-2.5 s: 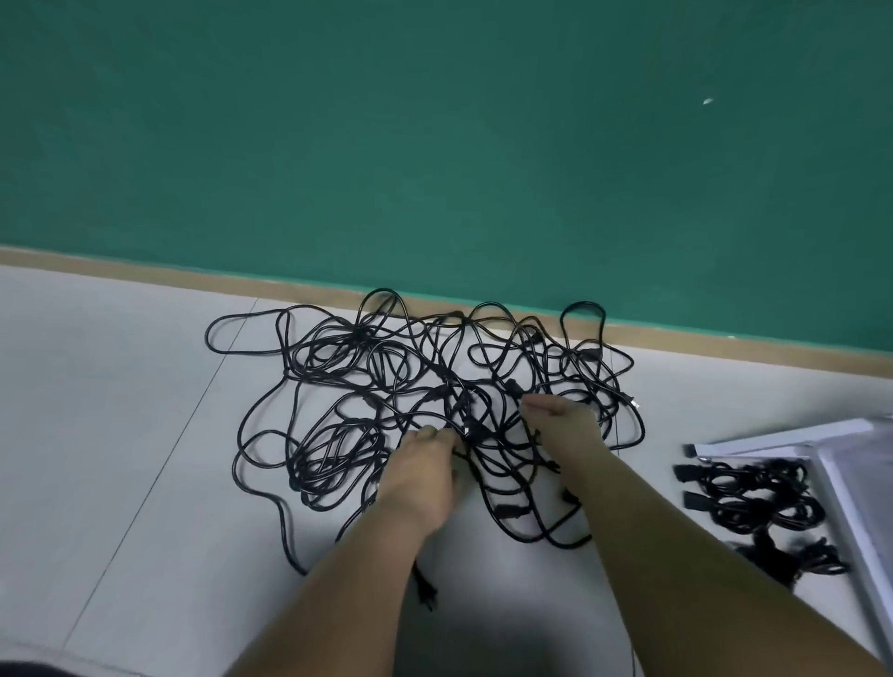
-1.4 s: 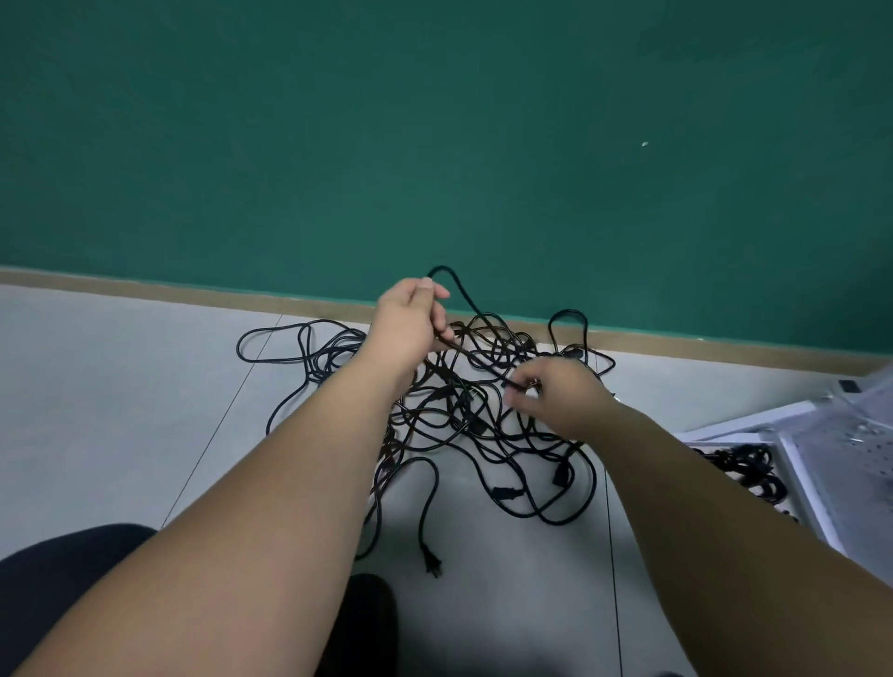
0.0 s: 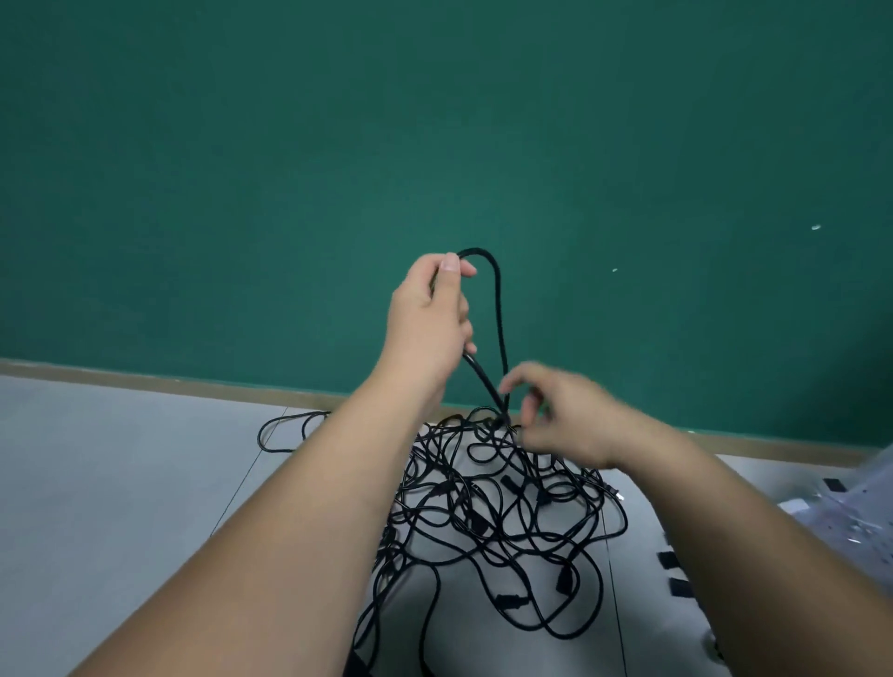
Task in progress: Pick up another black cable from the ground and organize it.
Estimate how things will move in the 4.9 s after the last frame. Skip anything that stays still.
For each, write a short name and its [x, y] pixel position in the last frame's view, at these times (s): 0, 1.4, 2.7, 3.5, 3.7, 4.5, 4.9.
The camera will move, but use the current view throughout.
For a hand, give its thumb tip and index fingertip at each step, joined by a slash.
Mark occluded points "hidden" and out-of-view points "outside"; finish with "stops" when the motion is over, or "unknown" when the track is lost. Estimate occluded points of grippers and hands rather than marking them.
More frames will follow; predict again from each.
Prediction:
black power cable: [497, 300] [473, 276] [493, 327] [570, 318] [583, 309] [577, 263] [582, 331]
left hand: [447, 262]/[470, 279] [470, 298]/[483, 289] [422, 355]/[439, 392] [530, 334]/[518, 347] [555, 305]/[543, 307] [528, 326]/[555, 345] [548, 325]/[580, 321]
right hand: [515, 433]/[504, 399] [480, 426]/[468, 382] [457, 368]/[485, 381] [603, 306]/[586, 344] [581, 339]/[587, 302] [643, 323]/[613, 332] [578, 358]/[573, 333]

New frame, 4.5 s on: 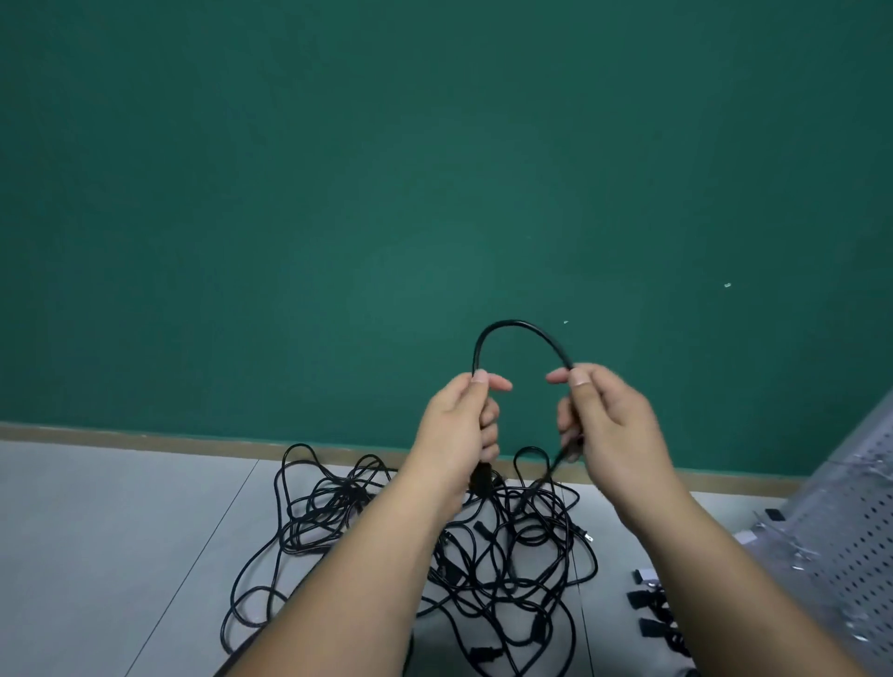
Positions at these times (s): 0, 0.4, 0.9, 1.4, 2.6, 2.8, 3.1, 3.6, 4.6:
black power cable: [519, 324] [528, 381] [507, 409] [490, 381] [472, 433] [509, 408] [505, 407] [509, 419] [535, 423]
left hand: [480, 378]/[505, 395] [497, 377]/[525, 373] [507, 375]/[533, 367] [500, 382]/[520, 396] [469, 364]/[462, 383] [545, 445]/[538, 439] [530, 425]/[542, 440] [552, 456]/[530, 453] [542, 441]/[536, 461]
right hand: [576, 374]/[551, 383] [527, 405]/[522, 383] [507, 406]/[502, 393] [535, 372]/[521, 371] [524, 410]/[518, 401] [530, 393]/[540, 372] [541, 384]/[539, 378] [530, 382]/[537, 374] [547, 378]/[547, 374]

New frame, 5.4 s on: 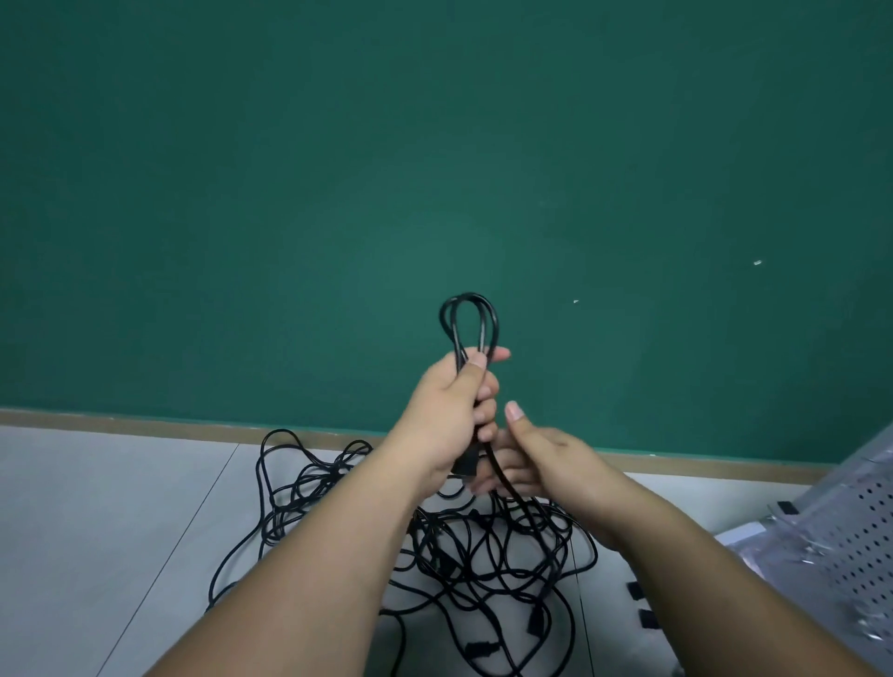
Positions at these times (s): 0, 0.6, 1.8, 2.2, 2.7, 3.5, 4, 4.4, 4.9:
black power cable: [472, 356] [527, 393] [540, 411] [543, 417] [495, 371] [397, 343] [541, 411] [536, 413] [543, 425]
left hand: [477, 357]/[502, 360] [559, 402]/[547, 417] [566, 425]/[557, 424] [567, 439]/[563, 467] [518, 371]/[519, 401] [422, 325]/[412, 360] [567, 432]/[550, 448] [565, 434]/[568, 425] [572, 447]/[569, 461]
right hand: [509, 408]/[475, 456] [543, 391]/[552, 382] [562, 357]/[561, 367] [568, 355]/[566, 391] [534, 387]/[503, 431] [524, 418]/[518, 424] [563, 367]/[583, 360] [562, 358]/[560, 358] [563, 363]/[552, 369]

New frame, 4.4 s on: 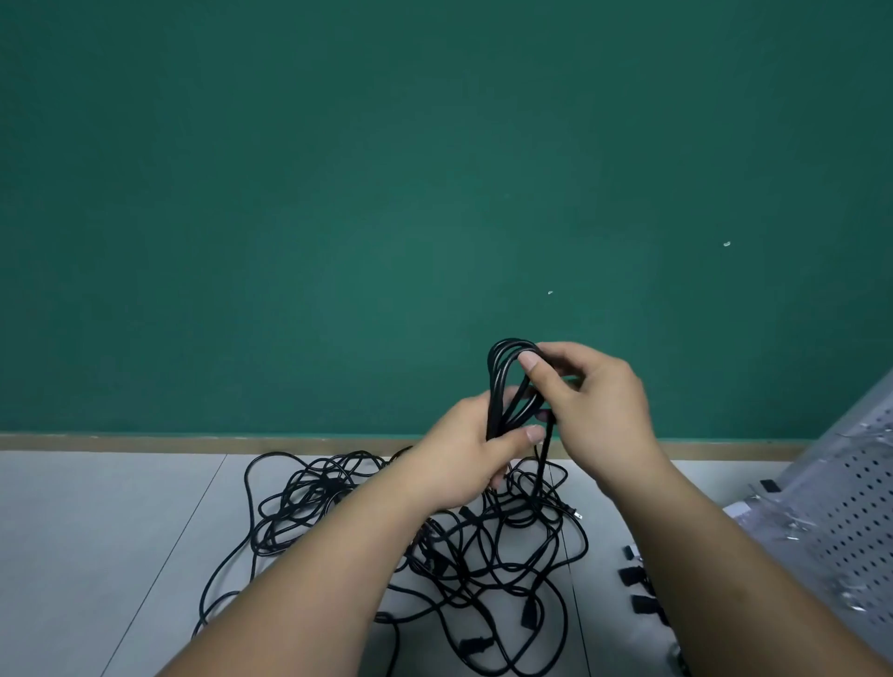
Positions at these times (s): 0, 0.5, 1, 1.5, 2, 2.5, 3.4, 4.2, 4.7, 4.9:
black power cable: [505, 408] [512, 420] [504, 401] [367, 329] [484, 382] [519, 425] [521, 436] [504, 438] [534, 427] [515, 429]
left hand: [534, 428]/[538, 419] [542, 440]/[540, 454] [531, 401]/[533, 433] [389, 317]/[400, 351] [510, 389]/[501, 415] [531, 462]/[525, 471] [538, 467]/[530, 488] [533, 450]/[512, 472] [542, 442]/[531, 470] [522, 445]/[523, 464]
right hand: [526, 352]/[527, 352] [529, 356]/[519, 363] [539, 340]/[517, 380] [457, 456]/[460, 483] [530, 399]/[534, 389] [547, 396]/[556, 375] [542, 400]/[553, 379] [509, 381]/[516, 395] [576, 328]/[564, 377] [540, 345]/[539, 388]

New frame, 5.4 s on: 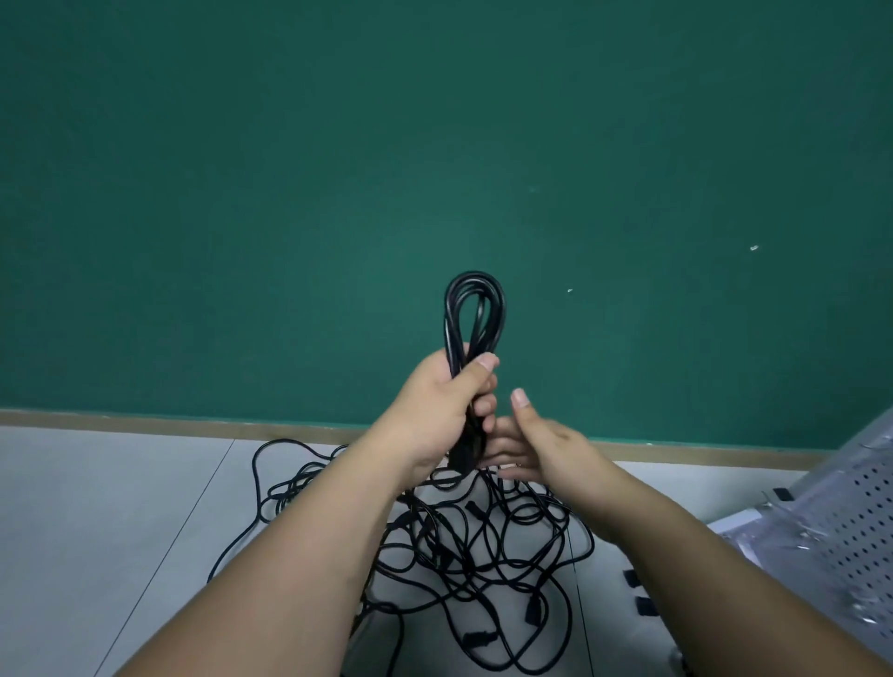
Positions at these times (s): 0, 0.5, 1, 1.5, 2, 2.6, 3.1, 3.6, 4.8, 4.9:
black power cable: [469, 352] [423, 329] [566, 403] [547, 403] [545, 404] [509, 376] [412, 345] [550, 425] [493, 375] [473, 360]
left hand: [487, 359]/[489, 371] [433, 344]/[428, 344] [572, 386]/[571, 445] [556, 419]/[556, 419] [558, 422]/[563, 434] [530, 392]/[537, 403] [433, 356]/[421, 359] [577, 456]/[544, 464] [523, 386]/[519, 406] [503, 364]/[498, 384]
right hand: [515, 391]/[470, 437] [526, 428]/[518, 429] [582, 357]/[588, 353] [588, 357]/[581, 357] [585, 353]/[571, 353] [559, 374]/[526, 391] [524, 424]/[517, 439] [564, 371]/[568, 363] [531, 398]/[511, 395] [513, 408]/[486, 440]

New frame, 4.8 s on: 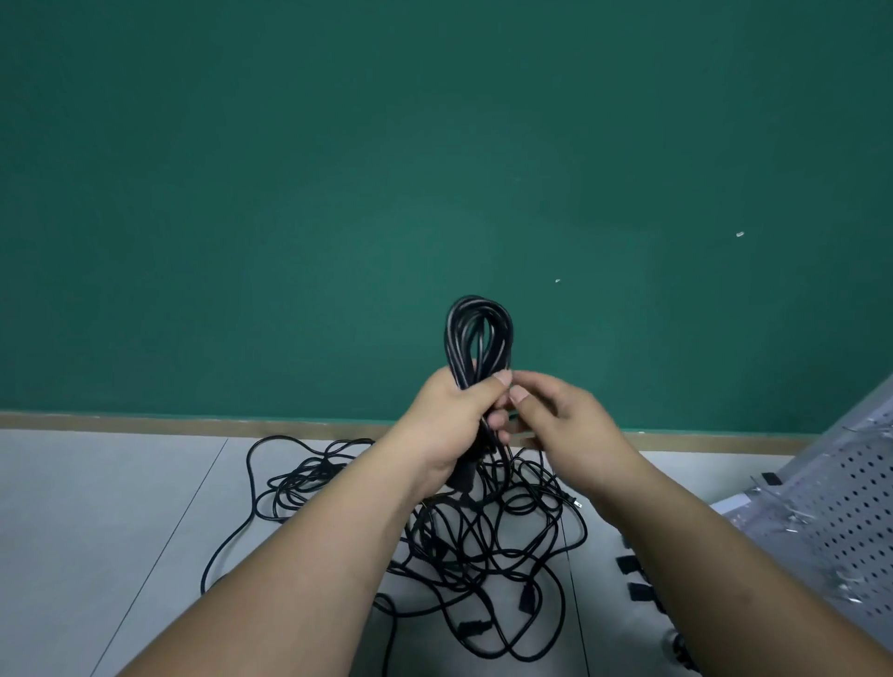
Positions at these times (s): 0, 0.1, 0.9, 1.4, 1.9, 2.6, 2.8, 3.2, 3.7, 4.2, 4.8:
black power cable: [477, 366] [457, 351] [509, 395] [506, 387] [468, 370] [425, 350] [460, 357] [518, 393] [524, 410] [499, 375] [496, 386]
left hand: [507, 376]/[503, 396] [487, 354]/[482, 374] [535, 378]/[519, 425] [539, 436]/[530, 418] [498, 382]/[499, 386] [453, 350]/[450, 365] [491, 332]/[489, 379] [552, 442]/[535, 432] [515, 466]/[514, 447] [522, 397]/[520, 402] [525, 411]/[533, 409]
right hand: [516, 388]/[496, 385] [498, 398]/[471, 430] [544, 366]/[553, 355] [563, 347]/[545, 331] [539, 360]/[537, 361] [538, 391]/[534, 386] [516, 397]/[512, 387] [528, 397]/[546, 368] [528, 366]/[534, 356] [568, 366]/[552, 359] [536, 369]/[526, 353]

